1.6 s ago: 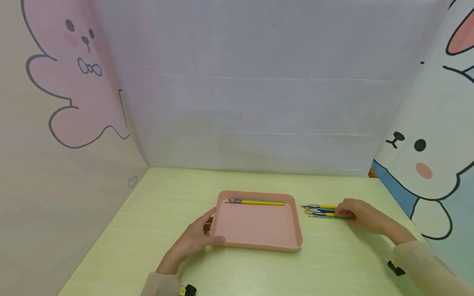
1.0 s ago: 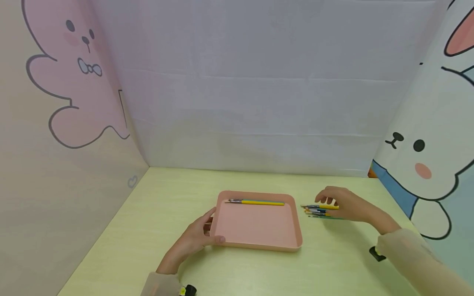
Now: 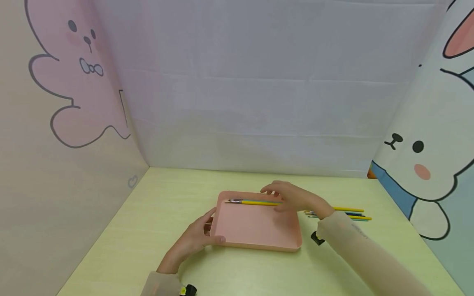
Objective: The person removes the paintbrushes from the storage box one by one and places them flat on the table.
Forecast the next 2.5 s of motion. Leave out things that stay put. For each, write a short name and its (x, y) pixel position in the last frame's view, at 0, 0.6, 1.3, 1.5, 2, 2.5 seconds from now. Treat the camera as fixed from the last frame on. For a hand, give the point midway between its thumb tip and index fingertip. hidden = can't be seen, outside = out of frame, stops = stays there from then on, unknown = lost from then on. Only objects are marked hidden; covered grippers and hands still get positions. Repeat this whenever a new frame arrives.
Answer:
yellow flat paintbrush: (255, 203) (255, 203) (255, 207) (256, 208) (255, 213) (257, 214)
right hand: (267, 201) (258, 204) (257, 210) (257, 213) (260, 215) (262, 213)

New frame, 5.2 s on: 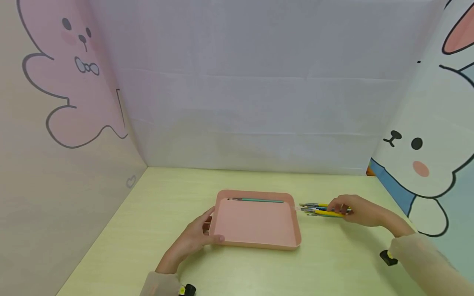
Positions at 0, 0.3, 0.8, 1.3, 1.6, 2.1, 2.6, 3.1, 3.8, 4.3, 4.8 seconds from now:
yellow flat paintbrush: (327, 213) (334, 215) (336, 217) stops
right hand: (333, 215) (340, 218) (342, 220) (343, 219) (344, 219) (343, 216) (325, 206) (301, 198) (268, 198) (257, 203) (255, 206)

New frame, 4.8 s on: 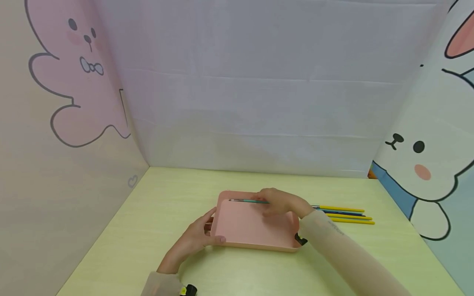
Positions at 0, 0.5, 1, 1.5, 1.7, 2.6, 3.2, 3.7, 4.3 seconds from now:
thin teal paintbrush: (257, 201) (256, 202) (257, 203) (258, 208) (258, 210) (258, 216) (266, 206) (296, 202) (330, 208)
right hand: (257, 207) (255, 210) (255, 211) (259, 212) (259, 213) (262, 215) (272, 206) (302, 202) (334, 209)

